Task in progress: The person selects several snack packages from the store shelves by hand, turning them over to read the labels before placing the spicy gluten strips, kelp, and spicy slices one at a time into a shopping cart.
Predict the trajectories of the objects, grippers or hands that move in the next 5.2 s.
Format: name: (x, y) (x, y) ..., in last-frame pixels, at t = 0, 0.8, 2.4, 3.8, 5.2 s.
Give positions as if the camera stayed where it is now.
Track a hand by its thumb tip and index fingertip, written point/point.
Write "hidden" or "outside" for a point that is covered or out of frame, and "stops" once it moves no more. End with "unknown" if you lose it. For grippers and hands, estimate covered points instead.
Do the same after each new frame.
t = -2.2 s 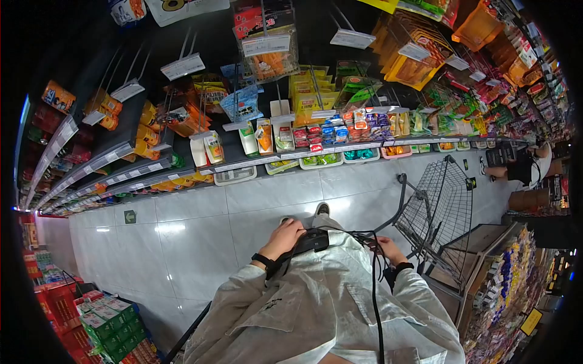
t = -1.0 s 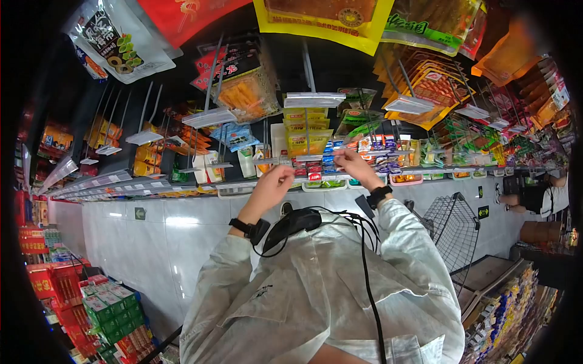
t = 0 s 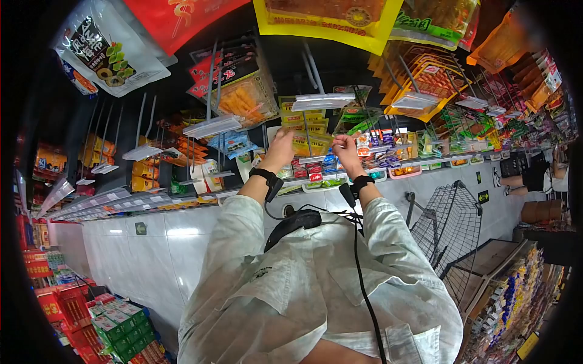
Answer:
yellow snack packet: (311, 144) (310, 147) (314, 191) (307, 226) (279, 255)
wire shopping cart: (450, 226) (450, 226) (443, 239) (411, 265) (408, 266)
left hand: (287, 147)/(293, 130) (289, 148)/(294, 136) (299, 194)/(298, 191) (292, 235)/(291, 232) (262, 266)/(261, 264)
right hand: (332, 144)/(337, 138) (325, 149)/(324, 144) (421, 262)/(429, 260) (378, 309)/(377, 307) (358, 227)/(372, 222)

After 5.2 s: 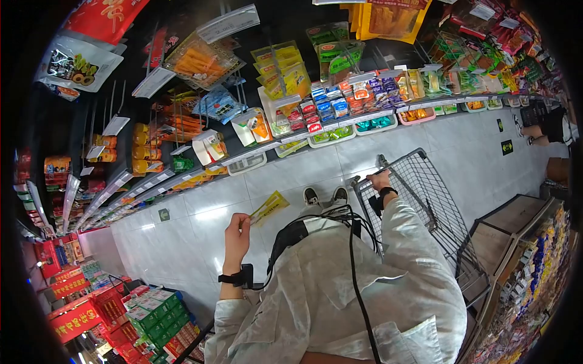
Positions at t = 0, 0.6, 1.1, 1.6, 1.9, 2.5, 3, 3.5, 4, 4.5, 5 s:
yellow snack packet: (270, 207) (257, 204) (263, 189) (274, 184) (276, 181) (315, 180) (357, 197) (389, 208) (402, 202) stops
wire shopping cart: (428, 218) (426, 225) (429, 227) (423, 215) (430, 207) (430, 194) (439, 185) stops
left hand: (247, 219)/(247, 218) (229, 218)/(229, 216) (229, 201)/(230, 199) (235, 195)/(235, 192) (242, 195)/(243, 193) (286, 194)/(287, 191) (340, 217)/(342, 213) (340, 217)/(347, 207) (267, 212)/(271, 206) (212, 202)/(214, 198) (194, 139)/(196, 132)
right hand: (367, 176)/(383, 169) (355, 185)/(369, 176) (346, 207)/(358, 195) (347, 225)/(352, 223) (347, 234)/(350, 233) (349, 244)/(348, 246) (372, 225)/(383, 205) (396, 235)/(405, 230) (367, 215)/(370, 210) (290, 191)/(293, 181) (234, 109)/(234, 94)

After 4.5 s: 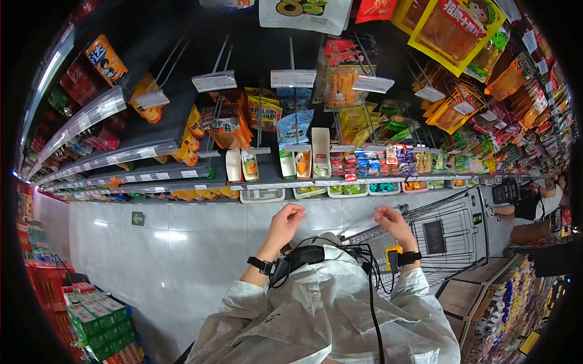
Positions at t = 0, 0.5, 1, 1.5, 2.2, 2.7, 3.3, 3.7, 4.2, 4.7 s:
clear spicy strip packet with red and black header: (345, 80) (345, 80) (340, 96) (347, 125) (344, 190) (370, 213) (401, 246) stops
left hand: (301, 214)/(303, 210) (319, 145)/(319, 140) (336, 110)/(323, 95) (344, 130)/(340, 126) (330, 203)/(326, 198) (363, 242)/(366, 213) (416, 268)/(421, 246) (425, 274)/(432, 260) (385, 246)/(388, 235) (312, 204)/(313, 197)
right hand: (378, 217)/(376, 210) (373, 140)/(371, 128) (365, 114)/(364, 102) (368, 142)/(365, 132) (352, 218)/(354, 211) (391, 245)/(393, 241) (432, 272)/(434, 265) (442, 281)/(449, 274) (422, 251)/(424, 244) (375, 217)/(375, 209)

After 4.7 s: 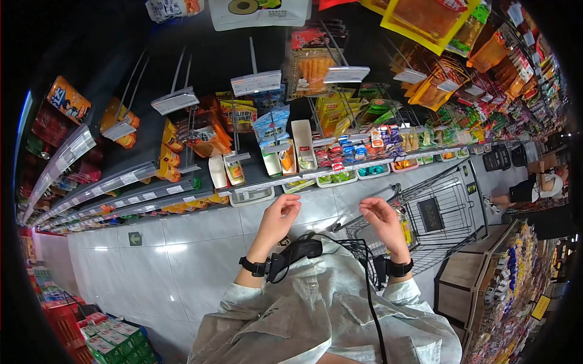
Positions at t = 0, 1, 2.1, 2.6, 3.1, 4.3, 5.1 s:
clear spicy strip packet with red and black header: (312, 66) (312, 66) (328, 123) (332, 190) (384, 214) (429, 242) hidden
left hand: (298, 207)/(299, 200) (302, 92)/(284, 78) (310, 141)/(308, 138) (313, 211)/(314, 198) (367, 236)/(368, 219) (411, 260)/(414, 249) (306, 211)/(306, 200)
right hand: (365, 212)/(364, 203) (341, 93)/(341, 76) (344, 152)/(345, 142) (345, 223)/(347, 214) (392, 250)/(394, 238) (436, 265)/(438, 257) (362, 218)/(360, 208)

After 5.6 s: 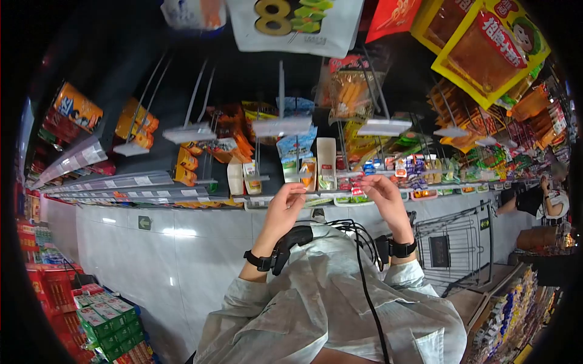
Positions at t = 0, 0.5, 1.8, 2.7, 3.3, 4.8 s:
clear spicy strip packet with red and black header: (352, 91) (352, 91) (340, 209) (407, 278) (439, 291) hidden
left hand: (304, 198)/(303, 187) (338, 135)/(317, 110) (324, 243)/(320, 233) (376, 286)/(375, 284) (415, 307)/(419, 293) (316, 256)/(318, 244)
right hand: (367, 189)/(365, 181) (372, 127)/(379, 109) (348, 246)/(347, 236) (390, 300)/(391, 289) (425, 310)/(425, 301) (352, 264)/(351, 252)

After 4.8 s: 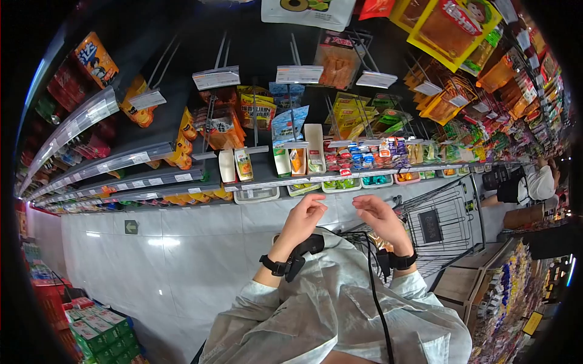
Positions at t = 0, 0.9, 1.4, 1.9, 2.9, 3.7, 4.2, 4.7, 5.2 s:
gluten strip packet with black header: (340, 62) (340, 62) (332, 81) (342, 118) (367, 215) (398, 243) (378, 254) stops
left hand: (324, 209)/(324, 199) (322, 94)/(311, 84) (325, 85)/(320, 84) (330, 115)/(325, 116) (353, 226)/(350, 225) (436, 260)/(435, 248) (431, 248)/(430, 238) (410, 225)/(410, 222) (383, 219)/(382, 217)
right hand: (360, 212)/(357, 202) (357, 96)/(360, 83) (355, 94)/(355, 87) (360, 131)/(364, 125) (380, 247)/(382, 241) (444, 272)/(444, 268) (442, 272)/(443, 267) (436, 257)/(436, 252) (428, 242)/(428, 236)

